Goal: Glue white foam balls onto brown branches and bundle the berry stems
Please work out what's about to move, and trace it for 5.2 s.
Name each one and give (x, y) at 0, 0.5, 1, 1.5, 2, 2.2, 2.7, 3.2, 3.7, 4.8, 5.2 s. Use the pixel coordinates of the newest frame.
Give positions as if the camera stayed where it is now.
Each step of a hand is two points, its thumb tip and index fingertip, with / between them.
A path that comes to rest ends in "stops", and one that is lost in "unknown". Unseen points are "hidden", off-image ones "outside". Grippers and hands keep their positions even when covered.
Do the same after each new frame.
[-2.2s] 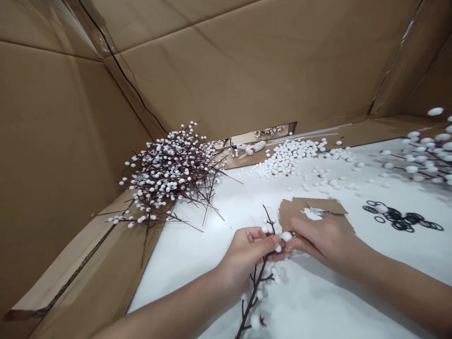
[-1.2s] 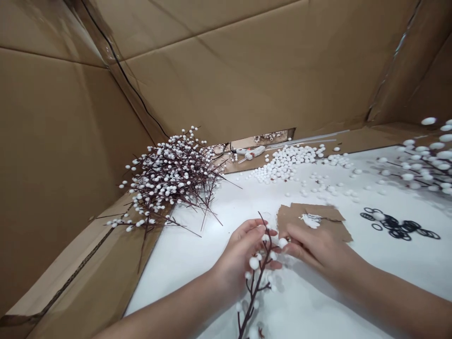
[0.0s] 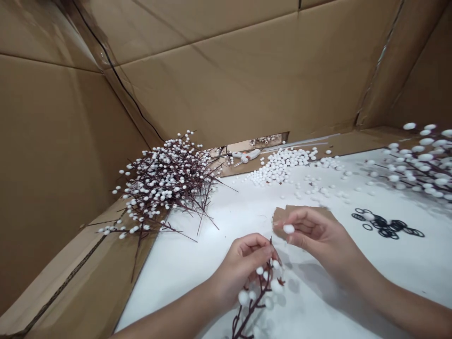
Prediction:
brown branch with white foam berries: (258, 294) (264, 304) (264, 305) (264, 310) (262, 313) (261, 315) (260, 317) (265, 307) (245, 264) (272, 233) (280, 221)
white foam ball: (289, 229) (282, 239) (282, 242) (282, 246) (282, 250) (281, 250) (281, 253) (279, 251) (245, 215) hidden hidden
left hand: (278, 247)/(273, 257) (285, 260)/(283, 268) (284, 258)/(279, 269) (284, 261)/(284, 276) (284, 263)/(288, 277) (284, 265)/(291, 276) (284, 265)/(291, 276) (285, 265)/(291, 278) (251, 226)/(254, 227) (234, 212)/(255, 217) (295, 267)/(300, 274)
right hand: (281, 235)/(283, 228) (278, 247)/(276, 239) (278, 246)/(273, 238) (277, 246)/(273, 246) (281, 251)/(274, 252) (280, 250)/(274, 253) (279, 252)/(274, 254) (278, 250)/(268, 250) (280, 232)/(264, 245) (275, 252)/(257, 238) (279, 234)/(267, 210)

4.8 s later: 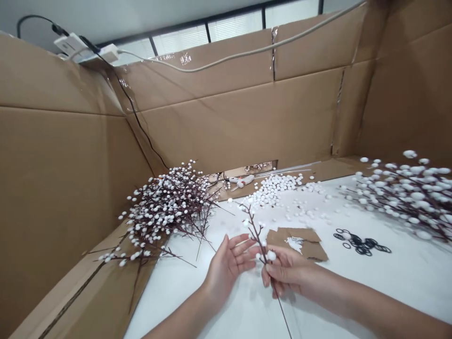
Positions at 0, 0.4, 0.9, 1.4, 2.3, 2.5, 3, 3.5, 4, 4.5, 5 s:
brown branch with white foam berries: (263, 250) (269, 240) (263, 233) (249, 227) (243, 224) (244, 227) (244, 224) (243, 224) (245, 225) (251, 223) (248, 222)
brown branch with white foam berries: hidden hidden hidden hidden (404, 170) (324, 198) (254, 210) (261, 210) (252, 209) (251, 211) (255, 211)
left hand: (231, 233)/(249, 238) (281, 279)/(288, 289) (260, 262)/(257, 281) (248, 250)/(247, 264) (249, 250)/(252, 257) (251, 250)/(253, 255) (249, 248)/(258, 249) (251, 251)/(259, 253) (253, 254)/(263, 263) (252, 253)/(250, 276) (251, 251)/(253, 261)
right hand: (264, 266)/(251, 257) (267, 250)/(259, 231) (281, 247)/(269, 236) outside (425, 222)/(418, 230) (332, 245)/(333, 251) (249, 255)/(255, 262) (251, 255)/(254, 263) (254, 257)/(255, 268) (255, 255)/(259, 271) (256, 257)/(260, 271)

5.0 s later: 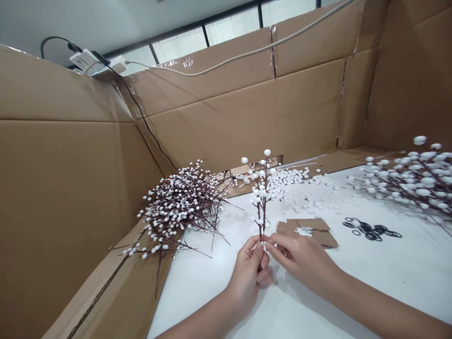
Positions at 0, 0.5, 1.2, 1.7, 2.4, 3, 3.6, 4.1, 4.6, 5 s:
brown branch with white foam berries: (259, 213) (251, 212) (245, 214) (246, 213) (251, 211) (259, 213) (261, 216) (261, 214) (260, 215) (263, 217)
left hand: (264, 239)/(266, 248) (260, 237)/(261, 249) (258, 235)/(259, 243) (263, 238)/(262, 246) (266, 241)/(264, 251) (272, 244)/(272, 257) (273, 245)/(273, 255) (273, 243)/(274, 254) (271, 243)/(272, 254) (276, 247)/(275, 258)
right hand: (269, 244)/(274, 257) (271, 257)/(269, 259) (271, 270)/(266, 251) (267, 265)/(268, 251) (275, 261)/(272, 245) (442, 197)/outside (436, 189)/(451, 202) (441, 198)/(450, 206) unknown

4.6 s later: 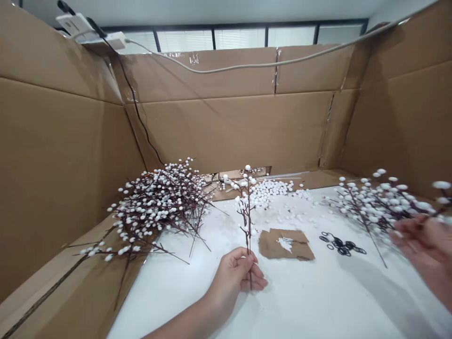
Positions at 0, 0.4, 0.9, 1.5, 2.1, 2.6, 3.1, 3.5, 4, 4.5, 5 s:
brown branch with white foam berries: (246, 222) (249, 225) (255, 231) (256, 230) (254, 227) (254, 227) (257, 230) (256, 228) (256, 229) (250, 226) (246, 228)
brown branch with white foam berries: hidden (270, 224) (269, 219) (259, 223) hidden hidden hidden hidden hidden hidden hidden
brown branch with white foam berries: (364, 223) (364, 223) (364, 223) (364, 223) (364, 223) (362, 203) (277, 220) (265, 215) (262, 216) hidden hidden
left hand: (255, 252)/(254, 264) (260, 256)/(257, 267) (265, 264)/(263, 271) (267, 273)/(263, 278) (266, 268)/(260, 279) (265, 269)/(260, 277) (273, 274)/(263, 281) (272, 274)/(261, 282) (272, 275)/(260, 279) (266, 268)/(259, 274) (265, 267)/(258, 273)

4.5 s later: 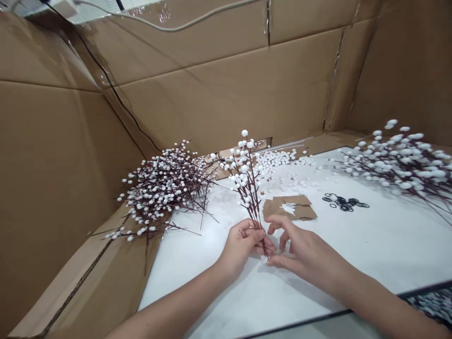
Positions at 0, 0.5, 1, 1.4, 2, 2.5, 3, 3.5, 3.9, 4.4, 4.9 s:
left hand: (268, 229)/(262, 235) (267, 229)/(261, 235) (272, 233)/(267, 241) (269, 231)/(264, 236) (270, 232)/(262, 238) (268, 230)/(264, 238) (269, 232)/(266, 240) (270, 236)/(268, 242) (274, 239)/(272, 242) (271, 236)/(264, 243) (273, 233)/(264, 241)
right hand: (270, 253)/(265, 226) (272, 260)/(265, 231) (263, 226)/(264, 226) (262, 223)/(266, 233) (263, 222)/(270, 233) (263, 221)/(271, 234) (262, 226)/(271, 237) (263, 227)/(269, 235) (266, 226)/(269, 233) (321, 203)/(322, 215) (419, 190)/(430, 206)

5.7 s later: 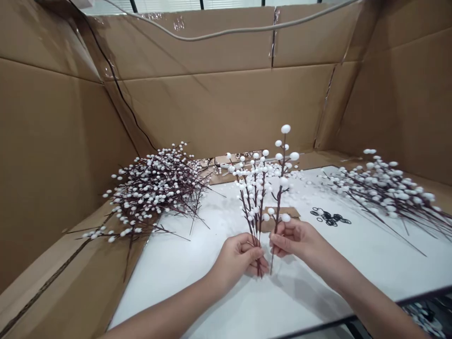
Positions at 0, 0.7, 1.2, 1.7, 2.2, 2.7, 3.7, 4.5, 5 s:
brown branch with white foam berries: (253, 213) (254, 207) (260, 204) (259, 206) (251, 207) (249, 206) (229, 200) stops
brown branch with white foam berries: (280, 193) (252, 194) hidden hidden hidden hidden hidden hidden hidden
left hand: (268, 247)/(259, 253) (266, 244)/(260, 253) (260, 237)/(258, 257) (261, 240)/(259, 258) (260, 239)/(256, 248) (259, 238)/(256, 247) (253, 235)/(252, 244) (260, 237)/(261, 246) (257, 238)/(258, 247)
right hand: (268, 236)/(279, 242) (252, 241)/(257, 243) (254, 233)/(255, 241) (255, 231)/(255, 237) (260, 252)/(264, 247) (257, 265)/(265, 267) (260, 256)/(257, 253) (260, 255)/(255, 269) (263, 256)/(253, 262)

